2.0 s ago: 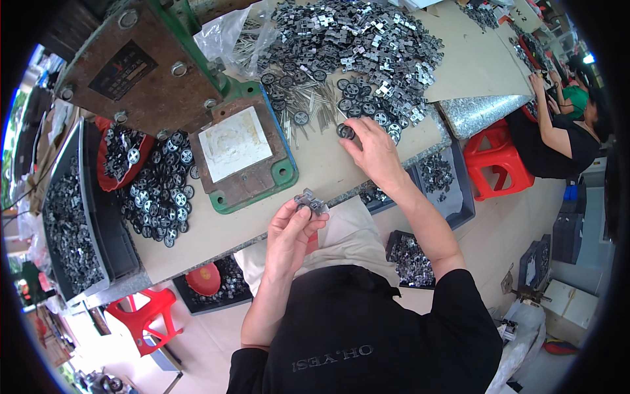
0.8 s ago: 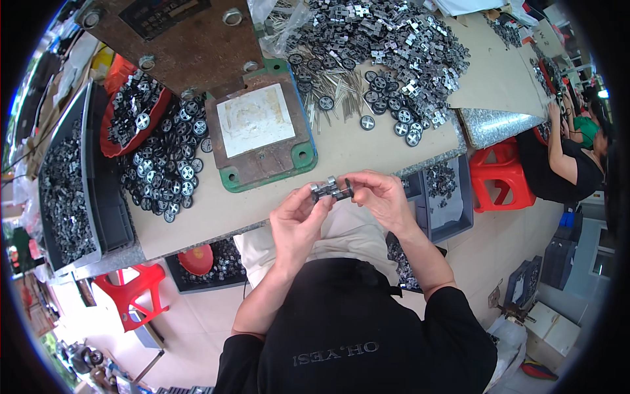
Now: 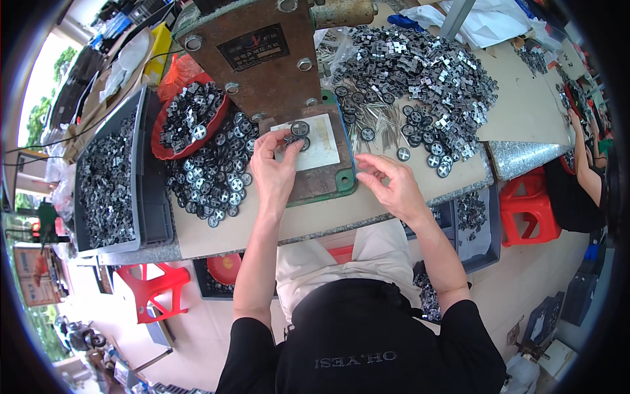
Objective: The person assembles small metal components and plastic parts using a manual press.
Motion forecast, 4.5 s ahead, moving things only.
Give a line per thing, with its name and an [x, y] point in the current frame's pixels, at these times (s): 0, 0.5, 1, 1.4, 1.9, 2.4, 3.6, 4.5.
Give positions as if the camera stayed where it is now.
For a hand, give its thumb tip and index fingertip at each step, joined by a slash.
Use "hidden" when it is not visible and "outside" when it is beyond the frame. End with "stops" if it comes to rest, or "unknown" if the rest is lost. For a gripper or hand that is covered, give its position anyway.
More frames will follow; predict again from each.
grey metal bracket: [294, 138] [295, 146] [298, 134] [301, 137] [168, 122] hidden hidden hidden
black plastic wheel: hidden hidden hidden hidden hidden hidden [341, 214] [359, 218]
left hand: [299, 145]/[289, 135] [299, 151]/[289, 144] [305, 140]/[294, 132] [304, 145]/[293, 136] [181, 131]/[165, 125] [244, 163]/[229, 156] [338, 218]/[342, 201] [350, 223]/[359, 202]
right hand: [362, 175]/[360, 155] outside unknown

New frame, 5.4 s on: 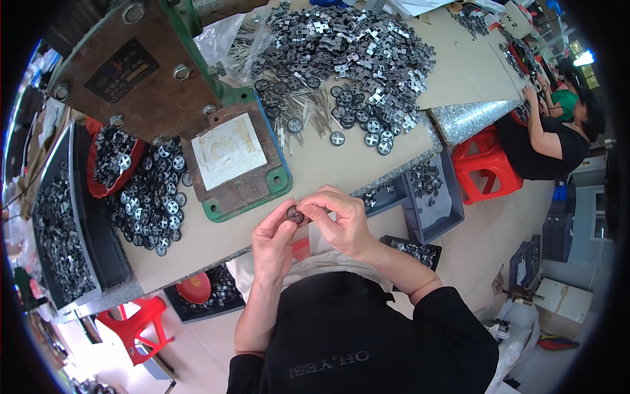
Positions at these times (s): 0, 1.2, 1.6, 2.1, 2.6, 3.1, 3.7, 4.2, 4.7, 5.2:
grey metal bracket: hidden [341, 167] [321, 182] [320, 180] [323, 184] [306, 201] [300, 208] stops
black plastic wheel: [337, 138] [337, 138] [337, 138] [337, 138] [337, 138] [337, 138] [335, 138] [336, 157] [318, 193] [314, 198]
right hand: [306, 209]/[304, 206] [353, 168]/[345, 153] [332, 189]/[324, 169] [327, 193]/[324, 171] [325, 199]/[325, 176] [312, 214]/[309, 191] [340, 142]/[339, 129] [342, 160]/[335, 144] [325, 199]/[311, 187] [323, 204]/[307, 189]

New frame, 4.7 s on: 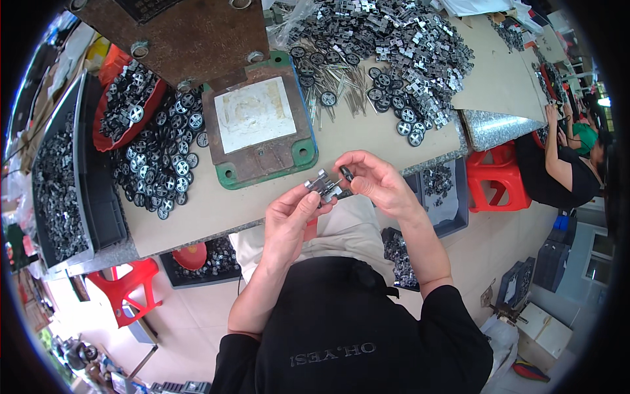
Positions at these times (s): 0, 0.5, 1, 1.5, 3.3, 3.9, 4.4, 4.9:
black plastic wheel: [317, 200] [315, 200] [321, 200] [255, 118] hidden hidden hidden hidden
grey metal bracket: [324, 186] [323, 186] [324, 187] [244, 111] [113, 114] hidden hidden hidden
black plastic wheel: [346, 173] [341, 179] [344, 178] [244, 103] hidden hidden hidden hidden
black plastic wheel: hidden hidden hidden hidden hidden [180, 167] [263, 206] [293, 210]
left hand: [312, 194]/[321, 183] [313, 197]/[320, 182] [315, 201]/[317, 181] [251, 120]/[241, 110] [125, 103]/[107, 101] [188, 163]/[178, 147] [268, 206]/[272, 192] [284, 209]/[294, 189]
right hand: [352, 181]/[340, 166] [349, 186]/[334, 168] [333, 193]/[332, 176] [310, 152]/[303, 121] unknown

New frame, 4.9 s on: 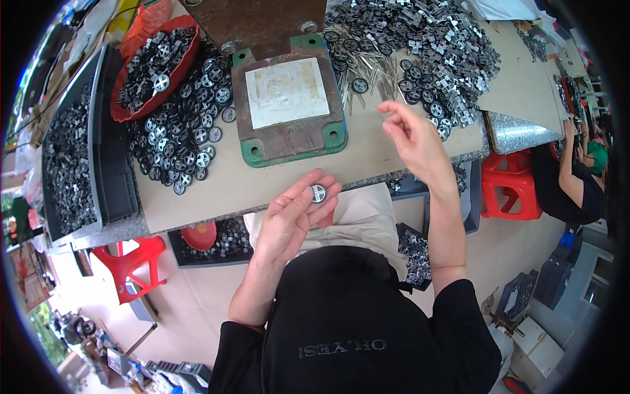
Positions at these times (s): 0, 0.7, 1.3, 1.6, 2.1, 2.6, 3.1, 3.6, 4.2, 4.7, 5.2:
black plastic wheel: [317, 193] [332, 194] [335, 195] [338, 193] [338, 192] [343, 189] stops
thin metal axle pin: hidden [342, 182] [349, 182] [353, 180] [352, 189] [352, 186] [350, 177] [350, 180] [350, 183] [358, 178] [355, 176]
grey metal bracket: hidden hidden hidden hidden hidden hidden hidden [469, 117] [467, 112] [383, 150] [375, 157]
left hand: [308, 191]/[319, 172] [323, 196]/[332, 175] [327, 196]/[334, 174] [331, 196]/[339, 174] [333, 198]/[336, 170] [339, 197]/[341, 169] [332, 189]/[337, 164] unknown
right hand: [387, 125]/[385, 120] [345, 188]/[344, 181] [349, 188]/[350, 181] [351, 186]/[352, 179] [353, 192]/[353, 185] [354, 189]/[354, 183] [429, 125]/[453, 112] [456, 118]/[469, 109] [465, 118]/[468, 111] [393, 161]/[384, 141] [385, 167]/[376, 145]

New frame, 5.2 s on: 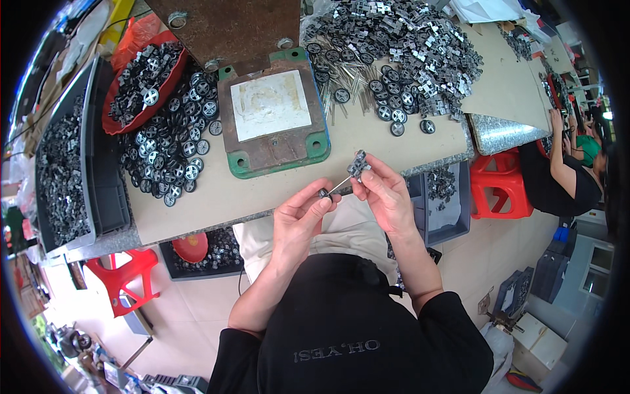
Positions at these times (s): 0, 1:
grey metal bracket: [358, 164] [362, 186]
right hand: [368, 174]/[359, 153] [362, 190]/[353, 179]

